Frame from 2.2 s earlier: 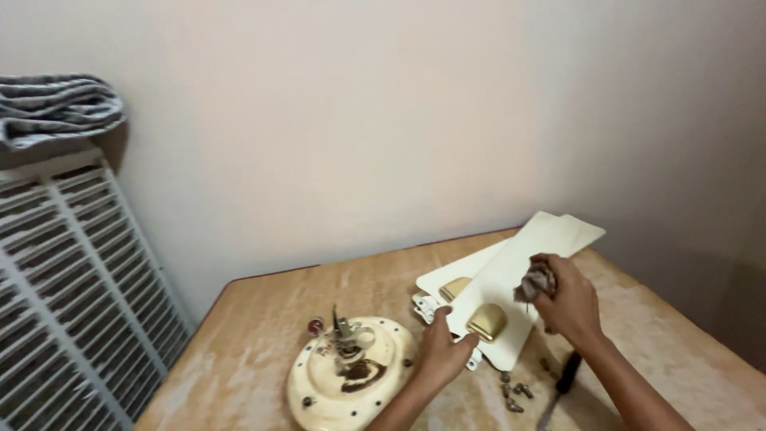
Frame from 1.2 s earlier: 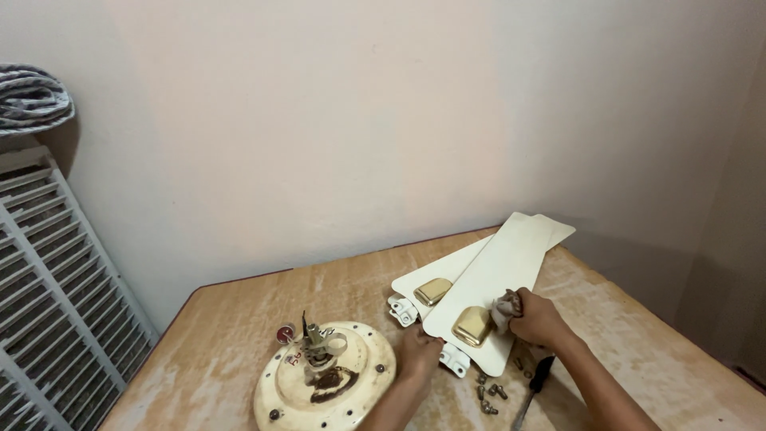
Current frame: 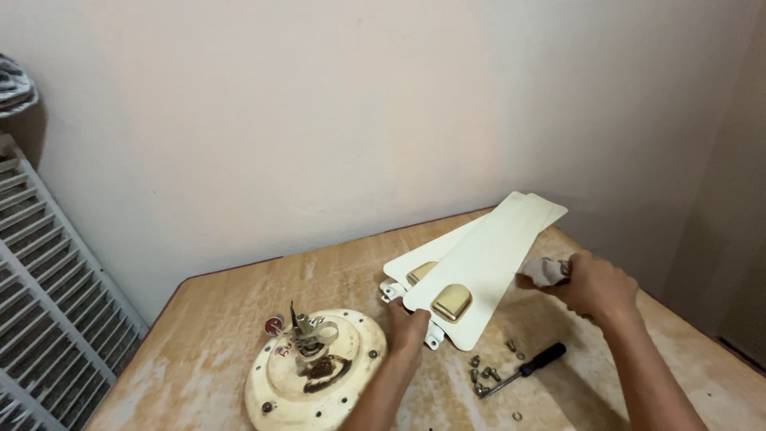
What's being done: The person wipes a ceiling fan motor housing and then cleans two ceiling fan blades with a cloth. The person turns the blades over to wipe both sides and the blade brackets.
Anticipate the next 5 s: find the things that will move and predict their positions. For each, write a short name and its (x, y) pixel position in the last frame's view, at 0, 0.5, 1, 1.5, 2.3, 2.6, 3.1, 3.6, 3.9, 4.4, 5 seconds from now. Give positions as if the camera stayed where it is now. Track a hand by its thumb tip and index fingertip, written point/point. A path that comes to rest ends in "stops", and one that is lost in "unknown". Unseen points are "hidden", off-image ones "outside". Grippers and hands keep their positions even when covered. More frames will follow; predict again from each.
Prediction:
brown patterned cloth: (551, 273) (572, 313) stops
black-handled screwdriver: (527, 369) (527, 369) (522, 372) (568, 345) (547, 342) (540, 341) stops
bunch of metal screws and washers: (488, 372) (488, 372) (488, 372) (490, 370) (483, 376) (454, 379) (441, 378) (437, 377) (427, 383) stops
left hand: (427, 313)/(407, 297) (463, 313)/(452, 285) (461, 327)/(464, 318) (480, 405)/(465, 348) (482, 390)/(480, 377) (449, 393)/(450, 376) (423, 397)/(420, 360) (425, 391)/(431, 374) (412, 378)/(415, 360) (448, 417)/(429, 377) (420, 370)/(417, 361)
right hand: (535, 296)/(569, 289) (544, 364)/(532, 340) (543, 371)/(536, 364) (566, 337)/(574, 339) (509, 361)/(502, 349) (477, 373)/(464, 368) (509, 398)/(491, 351) (455, 375)/(457, 364) (424, 377)/(423, 366) (520, 412)/(522, 397) (445, 385)/(443, 367)

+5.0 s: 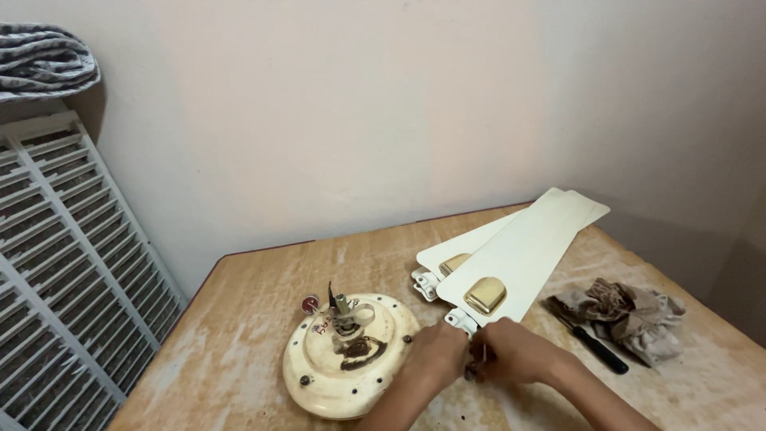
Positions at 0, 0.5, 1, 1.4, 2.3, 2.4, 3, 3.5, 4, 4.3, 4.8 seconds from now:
white fan blade with gold ornament: (517, 256) (517, 256) (517, 256) (517, 256) (517, 256) (517, 256) (517, 256) (516, 255) (524, 245) (527, 240) (544, 244)
brown patterned cloth: (621, 316) (621, 316) (621, 316) (621, 316) (621, 316) (621, 316) (618, 310) (590, 303) (592, 318) (600, 291) (550, 256)
black-handled screwdriver: (586, 340) (586, 340) (586, 340) (559, 352) (490, 381) (486, 380) (483, 371) stops
bunch of metal screws and washers: (472, 371) (473, 368) (463, 365) (455, 371) stops
left hand: (455, 359)/(453, 351) (448, 363)/(453, 354) (445, 353)/(449, 345) (445, 344)/(448, 337) (447, 301)/(447, 286) (448, 301)/(448, 287) (470, 316)/(448, 297) (472, 310)/(437, 286) (472, 287)/(447, 275) (459, 276)/(456, 264) (429, 242)/(437, 237)
right hand: (482, 375)/(480, 358) (480, 387)/(470, 331) (458, 369)/(456, 360) (525, 322)/(530, 317) (473, 375)/(476, 367) (470, 372)/(473, 364) (580, 306)/(593, 284) (579, 289)/(582, 269) (573, 316)/(571, 301) (580, 288)/(599, 265) (533, 267)/(552, 228)

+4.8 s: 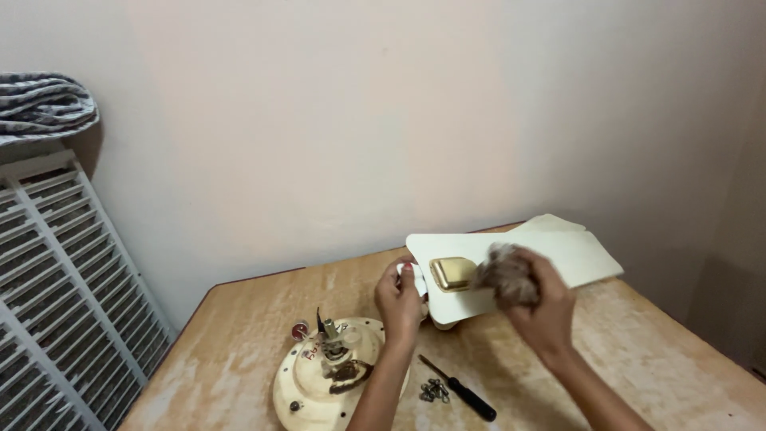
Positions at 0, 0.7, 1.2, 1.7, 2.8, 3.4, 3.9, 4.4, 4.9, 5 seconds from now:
white fan blade with gold ornament: (515, 262) (525, 275) (535, 277) (542, 277) (550, 269) (571, 278) (564, 275) (556, 274) (563, 279) (568, 281)
brown patterned cloth: (509, 275) (533, 276) (503, 277) (496, 274) (455, 313) (565, 246) (479, 302) (489, 314) (513, 279) (498, 292)
left hand: (407, 265)/(414, 259) (398, 257)/(411, 254) (407, 259)/(418, 256) (418, 262)/(431, 256) (425, 256)/(439, 247) (451, 260)/(463, 256) (451, 265)/(463, 253) (436, 256)/(449, 253) (446, 261)/(458, 258) (449, 263)/(461, 260)
right hand: (501, 285)/(515, 248) (541, 276)/(537, 257) (507, 283)/(506, 259) (501, 286)/(511, 252) (442, 324)/(439, 284) (552, 244)/(574, 213) (464, 315)/(470, 278) (466, 321)/(472, 294) (507, 284)/(513, 249) (495, 305)/(492, 262)

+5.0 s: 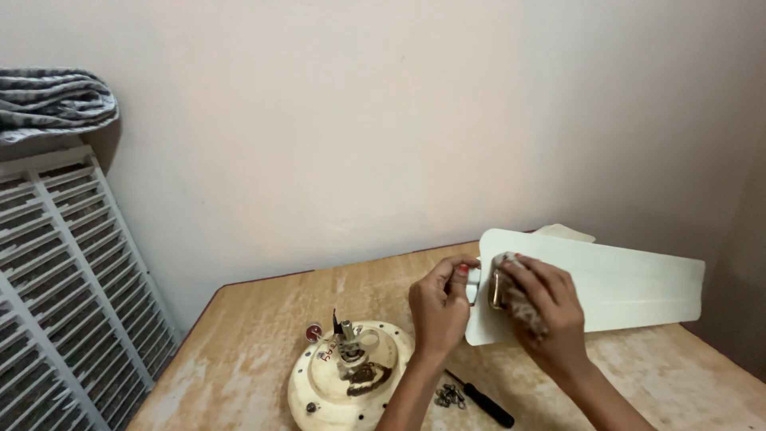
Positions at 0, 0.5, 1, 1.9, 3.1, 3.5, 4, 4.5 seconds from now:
white fan blade with gold ornament: (586, 286) (550, 274) (531, 275) (520, 251) (577, 296) (573, 291) (561, 279) (506, 235)
brown patterned cloth: (519, 295) (579, 264) (604, 270) (464, 317) (519, 245) (460, 237) (597, 260) (597, 242)
left hand: (466, 265)/(477, 262) (420, 248)/(431, 242) (374, 232)/(390, 225) (418, 238)/(435, 248) (443, 244)/(443, 251) (432, 249)/(438, 244) (433, 243)/(435, 248) (426, 236)/(427, 226)
right hand: (510, 308)/(510, 265) (565, 259)/(584, 234) (572, 263)/(596, 252) (451, 327)/(479, 286) (510, 262)/(498, 230) (440, 281)/(427, 247) (588, 257)/(606, 237) (587, 209)/(589, 243)

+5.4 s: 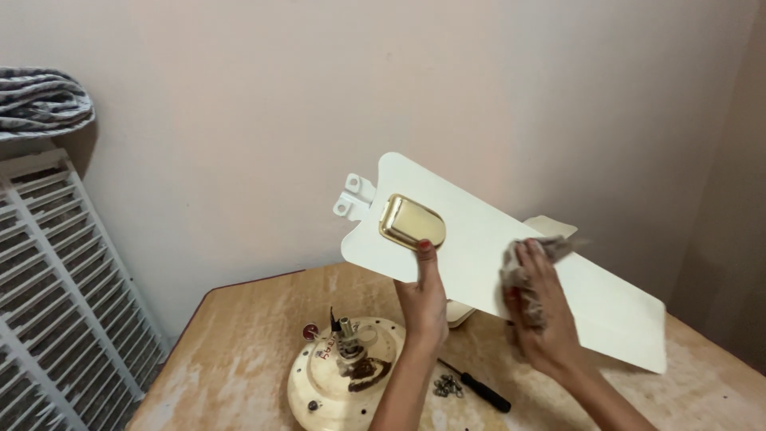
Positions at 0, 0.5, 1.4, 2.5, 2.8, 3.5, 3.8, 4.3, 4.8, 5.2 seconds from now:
white fan blade with gold ornament: (494, 262) (480, 242) (467, 258) (506, 244) (485, 251) (478, 298) (483, 298) (491, 259) (508, 262) (485, 271)
brown patterned cloth: (530, 273) (553, 274) (619, 302) (615, 252) (584, 270) (543, 322) (530, 295) (525, 287) (537, 302) (544, 290)
left hand: (425, 240)/(412, 235) (428, 236)/(420, 231) (399, 234)/(391, 231) (442, 234)/(434, 216) (366, 226)/(379, 211) (362, 240)/(365, 213) (377, 238)/(389, 209) (467, 271)/(468, 213) (500, 292)/(528, 251) (437, 288)/(457, 259)
right hand: (506, 289)/(521, 242) (533, 278)/(551, 235) (601, 295)/(645, 287) (562, 265)/(581, 264) (567, 277)/(586, 257) (529, 346)/(534, 323) (521, 280)/(510, 292) (509, 264)/(498, 260) (502, 296)/(502, 282) (540, 276)/(537, 262)

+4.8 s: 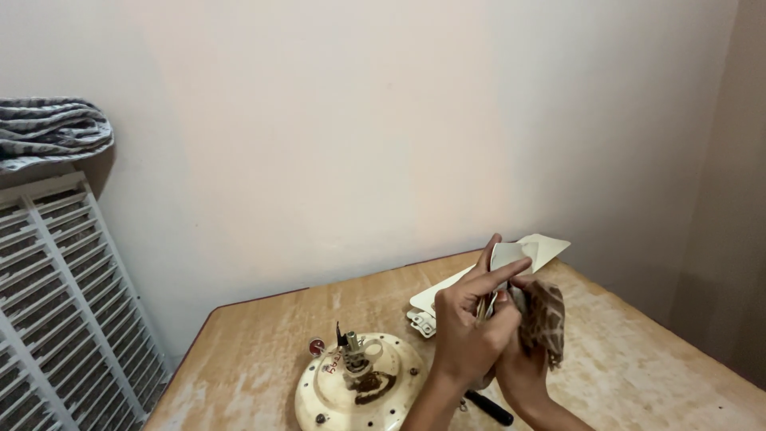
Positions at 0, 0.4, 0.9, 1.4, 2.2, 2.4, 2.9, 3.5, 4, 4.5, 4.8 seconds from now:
white fan blade with gold ornament: (507, 275) (486, 284) (534, 320) (546, 304) (537, 302) (537, 301) (559, 307) (564, 305) (551, 301) (551, 304) (513, 302)
brown patterned cloth: (537, 316) (544, 304) (498, 282) (525, 248) (481, 275) (509, 273) (461, 271) (520, 281) (619, 285) (513, 281) (607, 286)
left hand: (501, 305)/(526, 265) (441, 301)/(459, 273) (402, 283)/(399, 243) (459, 290)/(429, 217) (417, 245)/(438, 238) (424, 249)/(443, 240) (429, 253)/(444, 240) (448, 255)/(461, 241) (438, 251)/(446, 246) (421, 249)/(435, 247) (375, 248)/(400, 248)
right hand: (504, 310)/(504, 296) (539, 290)/(536, 277) (464, 261)/(479, 279) (505, 205)/(518, 238) (478, 289)/(486, 253) (507, 272)/(508, 243) (463, 283)/(457, 250) (514, 290)/(528, 265) (617, 282)/(621, 275) (510, 297)/(519, 263) (605, 288)/(608, 284)

